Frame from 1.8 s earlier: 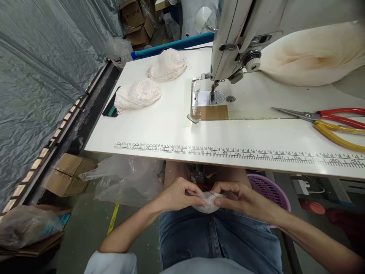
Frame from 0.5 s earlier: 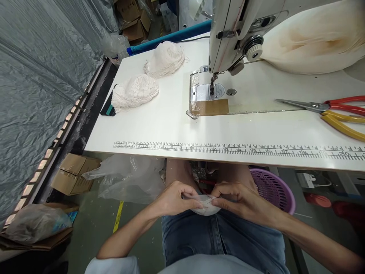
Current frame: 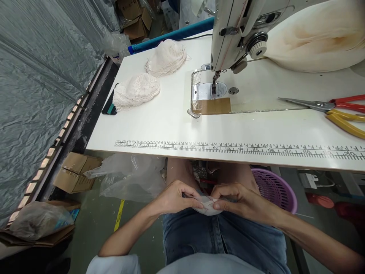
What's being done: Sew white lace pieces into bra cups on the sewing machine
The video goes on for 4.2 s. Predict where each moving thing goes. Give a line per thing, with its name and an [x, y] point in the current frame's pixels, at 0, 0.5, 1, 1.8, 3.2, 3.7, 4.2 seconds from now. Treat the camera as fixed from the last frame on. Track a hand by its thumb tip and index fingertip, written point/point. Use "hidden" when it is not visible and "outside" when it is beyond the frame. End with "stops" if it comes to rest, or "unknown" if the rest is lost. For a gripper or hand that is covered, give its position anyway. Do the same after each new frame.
white lace bra cup: [208, 205] [210, 204] [209, 204] [211, 203] [162, 59] [165, 57] [165, 57]
left hand: [205, 206]/[205, 207] [211, 210]/[209, 205] [208, 206]/[208, 206] [198, 205]/[199, 201] [132, 63]/[126, 49] [142, 86]/[142, 85] unknown
right hand: [212, 205]/[212, 211] [210, 203]/[213, 210] [208, 208]/[212, 209] [215, 196]/[218, 203] [171, 23]/[177, 21] [152, 76]/[156, 80] [150, 83]/[155, 85]

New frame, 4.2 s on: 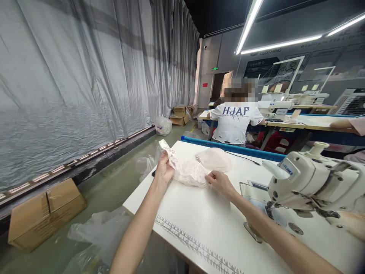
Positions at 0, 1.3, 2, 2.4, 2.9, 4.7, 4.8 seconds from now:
white lace piece: [186, 171] [254, 251] [250, 244] [248, 237] [264, 254] stops
right hand: [204, 174]/[206, 176] outside outside outside outside outside outside

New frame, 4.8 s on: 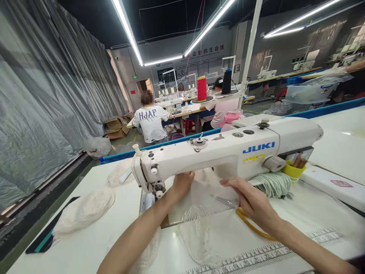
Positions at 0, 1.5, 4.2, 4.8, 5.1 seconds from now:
sheer mesh lining piece: [206, 192] outside [197, 196] stops
left hand: [197, 178]/[196, 174] outside [184, 189]/[190, 181] [184, 195]/[192, 185] [188, 192]/[194, 177]
right hand: [235, 188]/[222, 186] outside unknown

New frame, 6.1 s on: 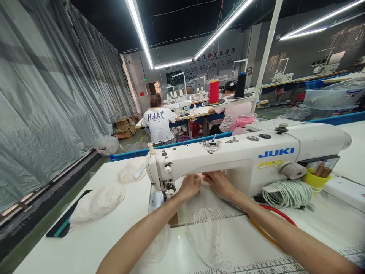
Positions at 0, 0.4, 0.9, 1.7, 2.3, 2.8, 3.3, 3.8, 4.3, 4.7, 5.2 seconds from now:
sheer mesh lining piece: [205, 199] [203, 198] [204, 198] [230, 211] hidden outside outside outside [223, 241] [230, 239] [208, 229]
left hand: [198, 179]/[201, 178] [196, 171]/[195, 174] [193, 182]/[199, 178] [200, 182]/[208, 177] outside outside outside outside [205, 228]/[210, 224] [211, 231]/[210, 215] [189, 218]/[194, 203]
right hand: [202, 177]/[203, 176] [200, 176]/[203, 180] [201, 175]/[203, 174] [261, 219]/[251, 222] unknown

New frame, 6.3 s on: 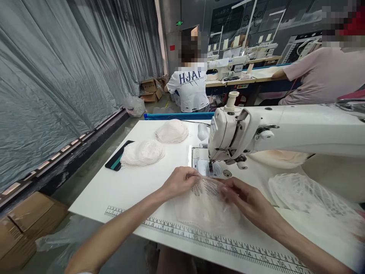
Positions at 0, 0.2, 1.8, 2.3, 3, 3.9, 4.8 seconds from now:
white lace piece: [208, 202] [208, 202] [204, 199] [208, 198] [214, 184] [222, 182] [221, 184]
sheer mesh lining piece: [208, 207] [209, 205] [204, 205] [208, 204] [214, 189] [225, 193] [225, 197]
left hand: [201, 176]/[203, 182] [202, 176]/[203, 181] [196, 183]/[200, 184] [202, 185]/[203, 189] [210, 173]/[206, 175] [234, 206]/[220, 186] [225, 218]/[215, 192]
right hand: [221, 186]/[225, 196] [224, 186]/[226, 192] [223, 191]/[212, 186] [218, 202]/[214, 198] [225, 193]/[220, 177] [229, 186]/[224, 188] [231, 195]/[219, 188]

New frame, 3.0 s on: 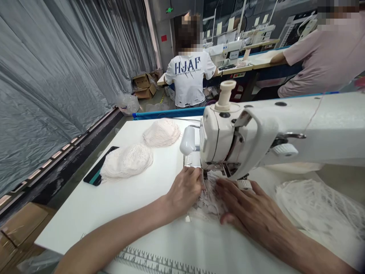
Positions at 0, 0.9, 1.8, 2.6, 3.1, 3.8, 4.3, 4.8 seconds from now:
white lace piece: [208, 196] [217, 195] [216, 198] [216, 195] [212, 195] [204, 177] [201, 173] [203, 175]
sheer mesh lining piece: [208, 204] [220, 212] [221, 217] [221, 210] [221, 209] [212, 190] [207, 183] [207, 181]
left hand: [202, 182]/[198, 185] [231, 231]/[214, 202] [222, 242]/[208, 209] [211, 217]/[217, 225] [215, 228]/[221, 232] [216, 213]/[211, 197] [211, 198]/[210, 186] [207, 197]/[205, 199]
right hand: [221, 213]/[215, 188] [225, 204]/[219, 205] [227, 217]/[213, 206] [233, 225]/[243, 244] [237, 235]/[253, 253] [221, 217]/[212, 189] [219, 207]/[209, 180] [222, 227]/[213, 205]

